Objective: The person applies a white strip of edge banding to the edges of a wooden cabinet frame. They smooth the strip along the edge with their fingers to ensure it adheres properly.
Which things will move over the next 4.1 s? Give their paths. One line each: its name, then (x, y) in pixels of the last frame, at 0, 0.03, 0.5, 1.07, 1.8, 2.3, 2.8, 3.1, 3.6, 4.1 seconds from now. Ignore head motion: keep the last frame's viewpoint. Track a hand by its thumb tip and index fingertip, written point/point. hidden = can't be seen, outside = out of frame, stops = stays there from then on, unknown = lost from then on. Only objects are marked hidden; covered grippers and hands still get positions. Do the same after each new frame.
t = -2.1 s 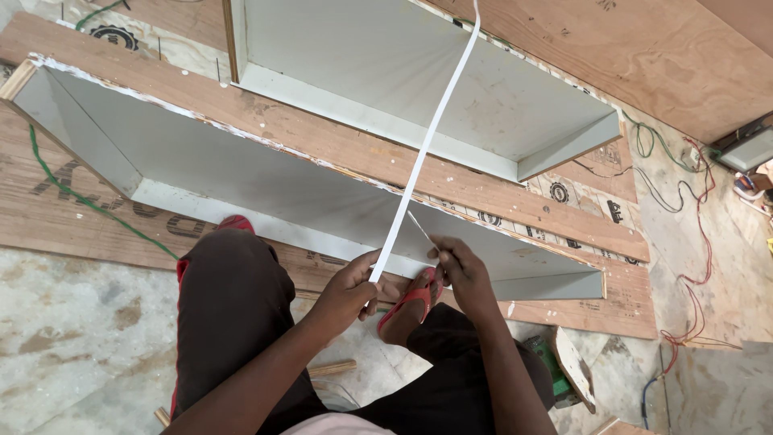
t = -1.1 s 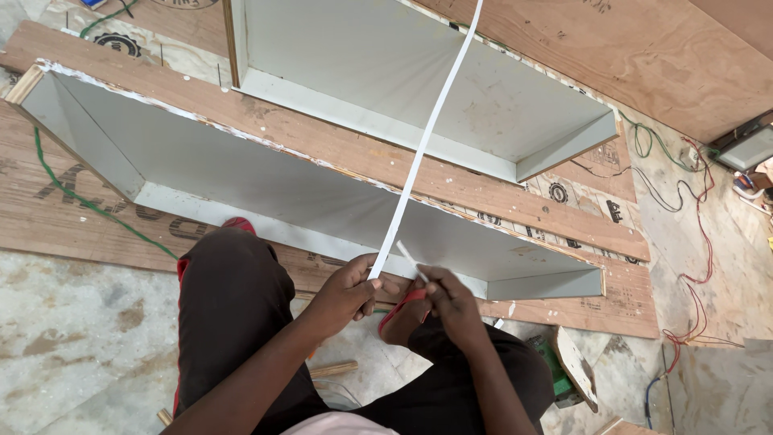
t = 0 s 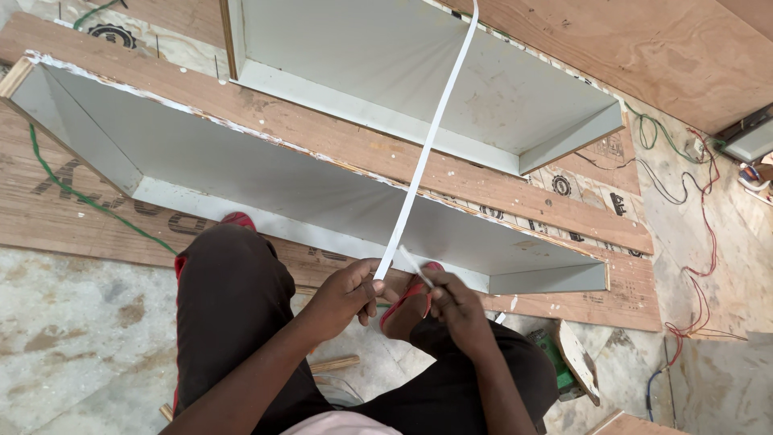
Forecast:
long white edge banding strip: (431, 138) (432, 138) (432, 144) (436, 139) (442, 150) stops
small flat glue spreader stick: (414, 266) (420, 262) (405, 247) (417, 272) (451, 274) (456, 267) (447, 263) (447, 263) (420, 255) (427, 294)
left hand: (383, 280)/(391, 267) (382, 281)/(390, 267) (385, 285)/(396, 267) (386, 279)/(390, 280) (408, 289)/(396, 303) (413, 203)/(425, 217) stops
right hand: (434, 289)/(424, 273) (437, 284)/(427, 270) (427, 271)/(416, 255) (431, 294)/(423, 280) (419, 284)/(417, 288) (418, 281)/(427, 279) (409, 283)/(417, 280) (443, 280)/(419, 270) (414, 274)/(405, 260) (430, 309)/(428, 291)

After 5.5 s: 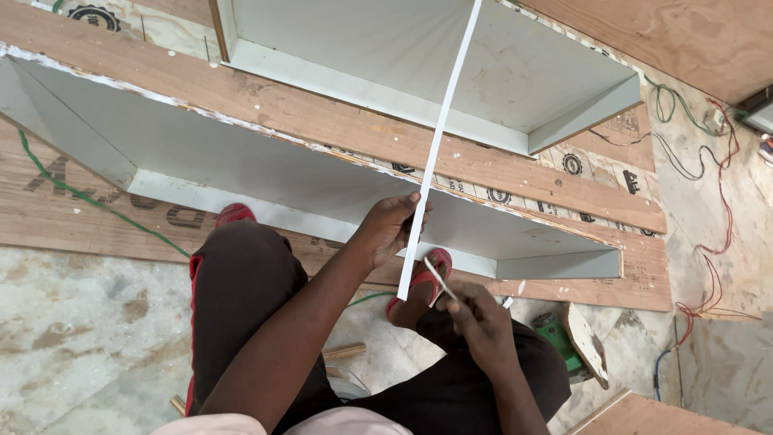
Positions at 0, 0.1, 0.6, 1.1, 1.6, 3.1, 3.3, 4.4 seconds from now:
small flat glue spreader stick: (440, 279) (436, 266) (414, 270) (436, 302) (404, 290) (428, 301) (440, 283) (434, 282)
right hand: (449, 302)/(447, 287) (449, 288)/(447, 270) (423, 292)/(419, 275) (450, 321)/(446, 304) (426, 311)/(421, 294) (447, 317)/(432, 310) (455, 298)/(439, 292) (446, 297)/(434, 292)

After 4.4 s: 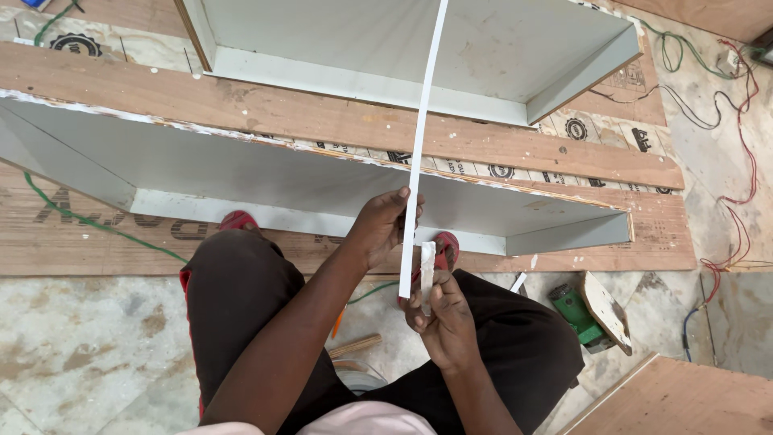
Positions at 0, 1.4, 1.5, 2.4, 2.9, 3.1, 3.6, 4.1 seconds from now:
long white edge banding strip: (420, 130) (435, 118) (436, 118) (442, 117) (439, 115) (443, 119) (447, 116) (436, 116)
small flat glue spreader stick: (428, 273) (443, 255) (456, 244) (441, 168) (449, 162) (453, 160) (459, 143) (448, 177)
left hand: (406, 189)/(421, 201) (416, 192)/(427, 205) (415, 194)/(427, 208) (419, 199)/(433, 216) (420, 203)/(432, 221) (422, 204)/(436, 224) stops
right hand: (441, 287)/(429, 282) (447, 275)/(437, 267) (460, 264)/(450, 255) (441, 178)/(440, 168) (479, 194)/(475, 188) (477, 170)/(468, 162) (472, 164)/(465, 156) (462, 195)/(458, 187)

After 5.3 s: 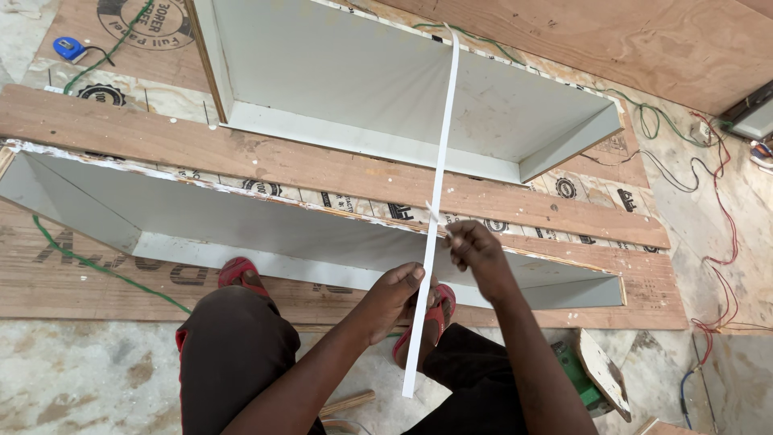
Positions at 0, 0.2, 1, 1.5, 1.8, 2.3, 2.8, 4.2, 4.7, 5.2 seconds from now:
small flat glue spreader stick: (438, 220) (442, 252) (442, 241) (447, 264) (447, 234) (458, 193) (444, 194) (445, 226) (490, 216) outside
left hand: (420, 264)/(431, 288) (418, 263)/(432, 285) (421, 265)/(431, 286) (416, 266)/(428, 282) (419, 268)/(429, 288) (416, 266)/(429, 287) (417, 267)/(432, 288) (417, 265)/(430, 286) (413, 266)/(420, 283) (398, 260)/(404, 273)
right hand: (455, 239)/(449, 235) (459, 269)/(453, 260) (466, 251)/(454, 246) (470, 279)/(461, 272) (471, 250)/(460, 240) (471, 212)/(462, 203) (459, 216)/(451, 207) (467, 225)/(452, 224) (504, 244)/(493, 236) outside

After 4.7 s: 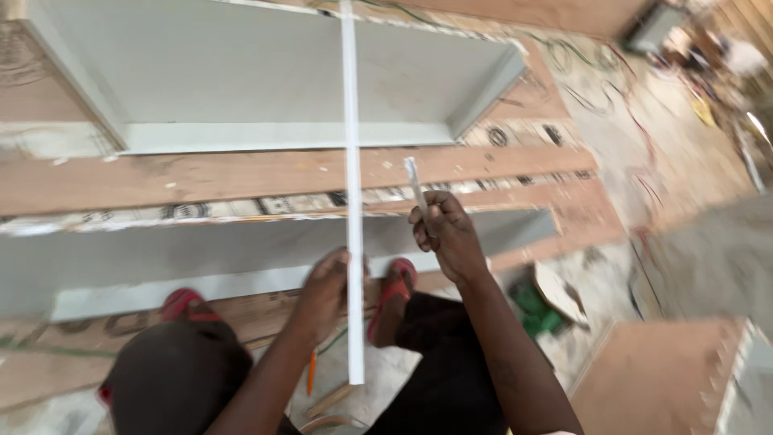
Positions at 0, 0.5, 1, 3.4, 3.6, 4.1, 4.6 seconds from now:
long white edge banding strip: (354, 181) (362, 178) (303, 304) (286, 186) (291, 195) (264, 161) (216, 170)
small flat glue spreader stick: (415, 184) (584, 371) outside hidden (318, 116) (352, 85) (332, 126)
left hand: (348, 253)/(362, 268) (335, 251)/(345, 262) (314, 259)/(318, 264) (210, 406)/(205, 412) (180, 421)/(172, 423) (88, 430)/(70, 423) outside
right hand: (435, 208)/(424, 202) (587, 402)/(587, 391) outside (319, 90)/(321, 104) (320, 88)/(321, 98) (386, 36)/(372, 32) (436, 72)/(404, 44)

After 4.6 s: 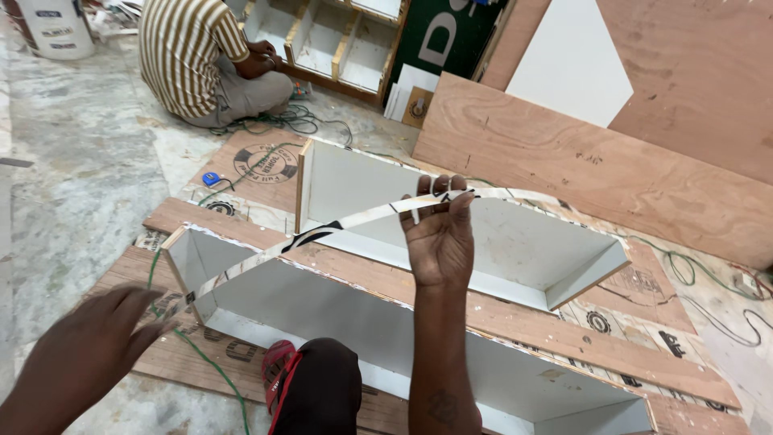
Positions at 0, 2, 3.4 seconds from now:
long white edge banding strip: (356, 220) (399, 190) (443, 293)
small flat glue spreader stick: (414, 213) (460, 318) hidden
right hand: (469, 199)/(458, 186) (444, 316)/(446, 300) (579, 345)/(577, 336)

